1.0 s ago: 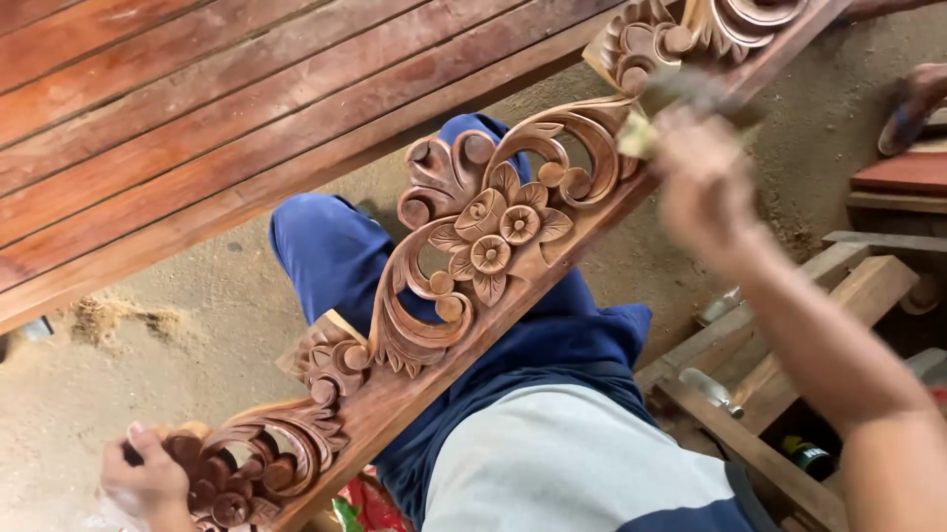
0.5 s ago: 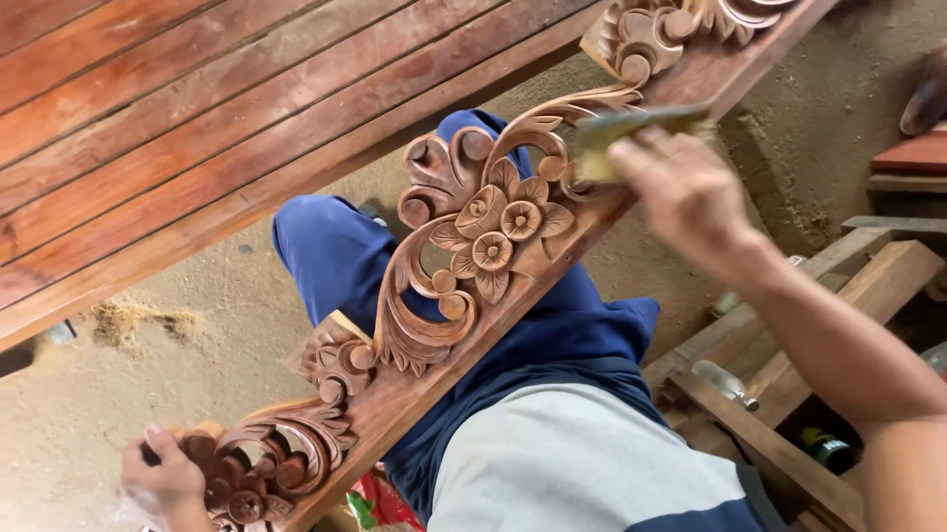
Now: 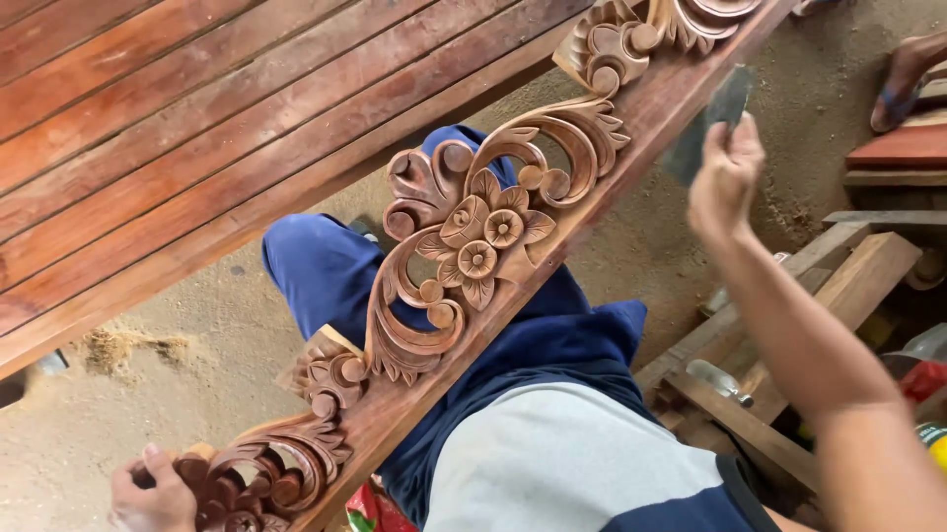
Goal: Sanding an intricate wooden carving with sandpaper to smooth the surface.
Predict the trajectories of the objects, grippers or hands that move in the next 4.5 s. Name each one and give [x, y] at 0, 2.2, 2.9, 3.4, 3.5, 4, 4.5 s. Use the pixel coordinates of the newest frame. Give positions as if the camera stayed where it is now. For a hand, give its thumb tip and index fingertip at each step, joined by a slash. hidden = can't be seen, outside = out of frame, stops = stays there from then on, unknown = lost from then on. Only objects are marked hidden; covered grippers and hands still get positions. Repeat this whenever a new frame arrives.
long carved wooden floral panel: [466, 269] [330, 446] [301, 467] [318, 443] [295, 450] [306, 440] [289, 468]
folded yellow sandpaper sheet: [713, 121] [195, 402] [186, 432] outside outside outside outside
left hand: [150, 445]/[145, 461] outside outside outside outside outside outside
right hand: [710, 127]/[717, 116] [225, 415]/[208, 416] [211, 445]/[191, 442] outside outside outside outside

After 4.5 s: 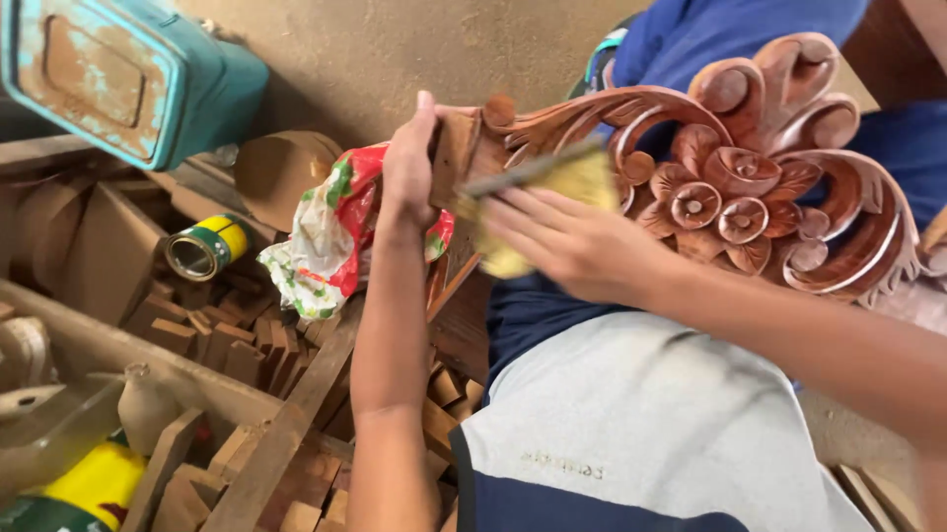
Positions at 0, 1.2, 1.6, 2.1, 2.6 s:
long carved wooden floral panel: [740, 207] [754, 186] stops
folded yellow sandpaper sheet: [539, 199] [614, 90] [592, 103] [609, 103] [593, 148]
left hand: [427, 95]/[476, 112] [451, 105]/[464, 99] [452, 103]/[463, 99] [451, 108]/[464, 101] [450, 100]/[464, 95]
right hand: [542, 248]/[496, 224] [569, 142]/[539, 107] [552, 143]/[526, 109] [568, 143]/[540, 109] [579, 191]/[558, 158]

